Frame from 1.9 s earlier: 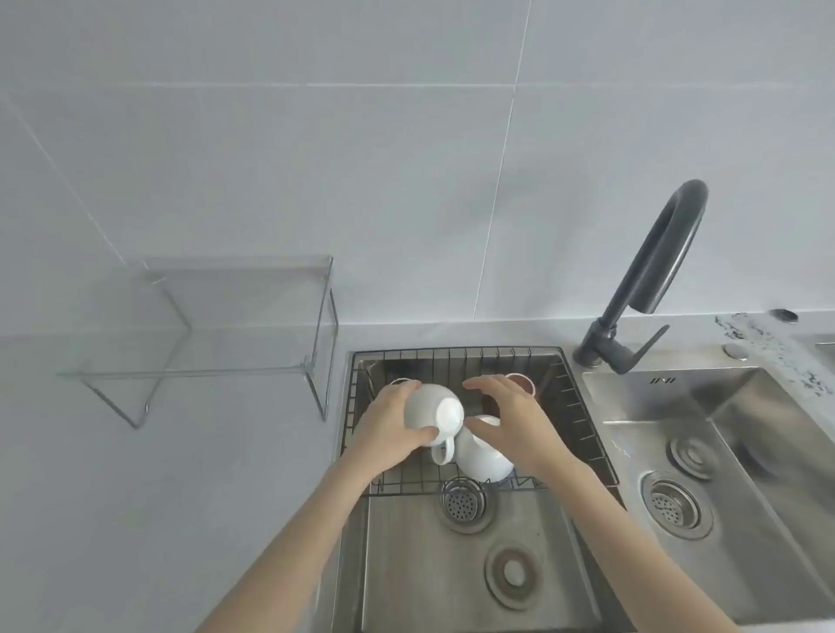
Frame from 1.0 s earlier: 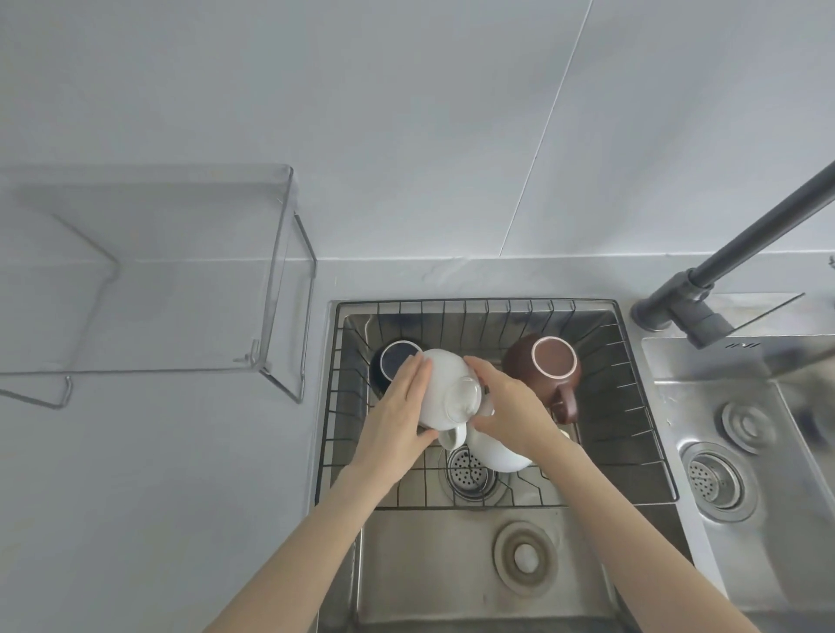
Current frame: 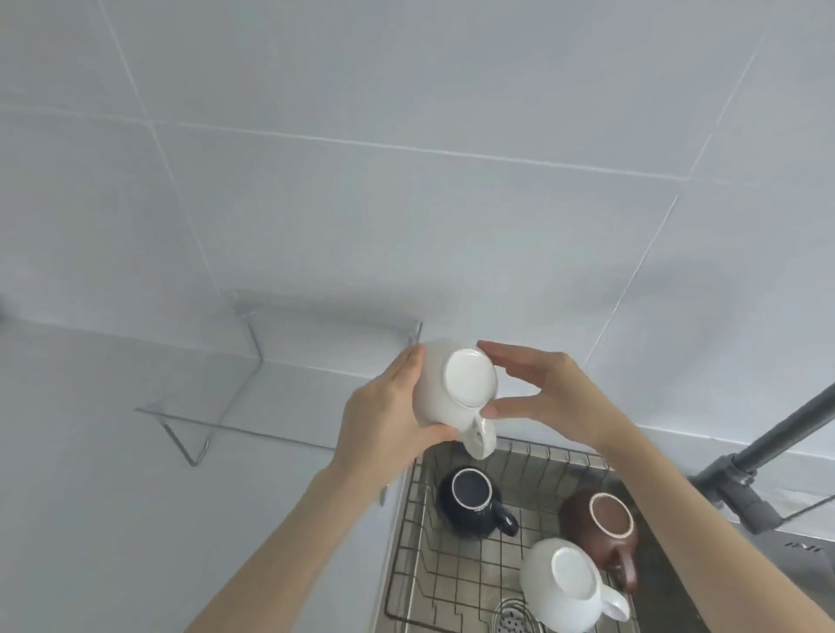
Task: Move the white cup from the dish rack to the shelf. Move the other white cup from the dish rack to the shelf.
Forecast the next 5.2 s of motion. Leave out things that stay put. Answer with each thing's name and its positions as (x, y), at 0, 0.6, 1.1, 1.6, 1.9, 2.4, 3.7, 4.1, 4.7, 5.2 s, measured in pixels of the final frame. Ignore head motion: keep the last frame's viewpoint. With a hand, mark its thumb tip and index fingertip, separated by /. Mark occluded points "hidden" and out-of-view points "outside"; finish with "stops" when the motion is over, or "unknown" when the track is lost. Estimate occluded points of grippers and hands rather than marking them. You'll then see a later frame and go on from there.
small white cup: (455, 386) (266, 319) (249, 316) stops
large white cup: (565, 585) (565, 585) (565, 585) (565, 585) (565, 585) (565, 585) (510, 460) (302, 366) (205, 374) (209, 376)
left hand: (465, 433)/(428, 342) (271, 349)/(250, 301) (257, 337)/(241, 311) (255, 340)/(233, 320) (289, 316)/(259, 266) (534, 551)/(524, 489) (516, 503)/(487, 413) (281, 396)/(285, 353) (180, 393)/(190, 345) (180, 397)/(201, 353)
right hand: (479, 418)/(473, 345) (283, 329)/(281, 287) (260, 314)/(257, 289) (256, 312)/(262, 286) (322, 292)/(315, 270) (608, 544)/(597, 515) (533, 505)/(536, 438) (293, 396)/(327, 353) (185, 386)/(227, 356) (187, 387)/(223, 347)

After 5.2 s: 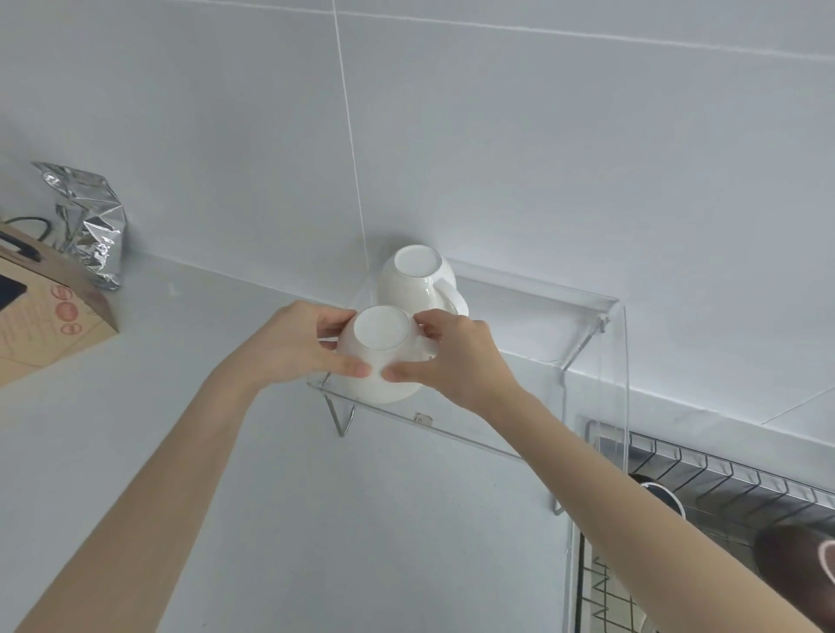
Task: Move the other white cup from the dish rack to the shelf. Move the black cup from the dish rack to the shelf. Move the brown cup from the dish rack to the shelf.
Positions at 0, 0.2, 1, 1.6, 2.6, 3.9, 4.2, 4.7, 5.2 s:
black cup: (659, 499) (659, 499) (662, 516) (688, 512) (563, 305) (544, 315) stops
brown cup: (799, 564) (799, 564) (799, 564) (799, 564) (799, 564) (799, 564) (799, 564) (818, 574) (832, 568)
left hand: (372, 383)/(382, 327) (415, 365)/(385, 250) (691, 561)/(647, 468) (712, 551)/(675, 465) (595, 323)/(586, 286) (742, 385)/(704, 290) outside outside/(800, 527) outside/(800, 514)
right hand: (382, 374)/(407, 323) (444, 340)/(468, 281) (709, 564)/(701, 530) (736, 557)/(736, 547) (620, 321)/(617, 312) (820, 362)/(796, 328) outside outside outside

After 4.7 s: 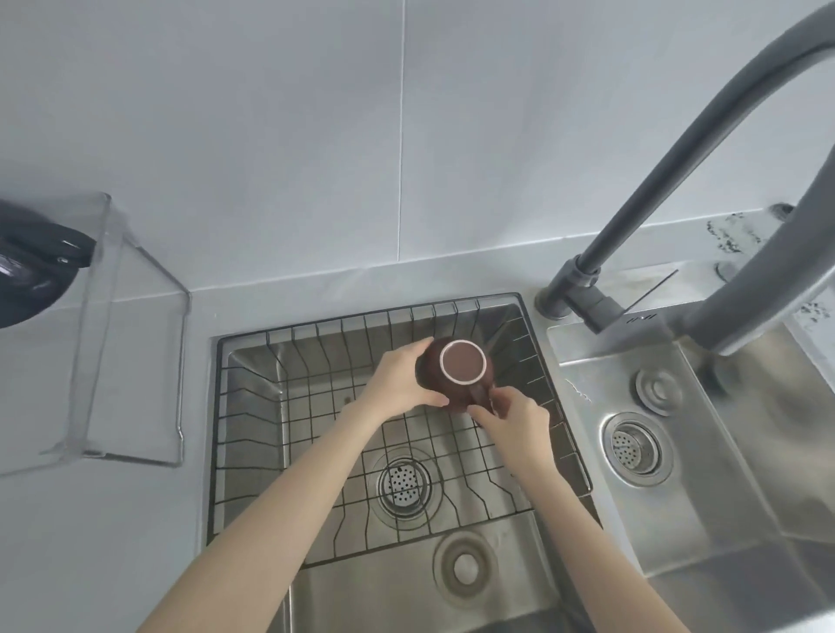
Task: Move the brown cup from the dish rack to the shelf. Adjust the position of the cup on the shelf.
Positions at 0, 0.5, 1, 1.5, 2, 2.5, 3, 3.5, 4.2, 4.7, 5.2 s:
black cup: (26, 264) (26, 264) (26, 264) (26, 264) (26, 264) (26, 264) (26, 264) (26, 264) outside outside outside
brown cup: (455, 372) (447, 367) (124, 311) outside outside outside outside outside outside stops
left hand: (450, 405)/(434, 341) (447, 403)/(418, 334) (109, 401)/(91, 294) outside outside outside outside outside outside outside outside
right hand: (473, 405)/(485, 394) (471, 395)/(478, 390) (183, 353)/(197, 354) outside outside outside outside outside (50, 247)/(35, 227) outside outside

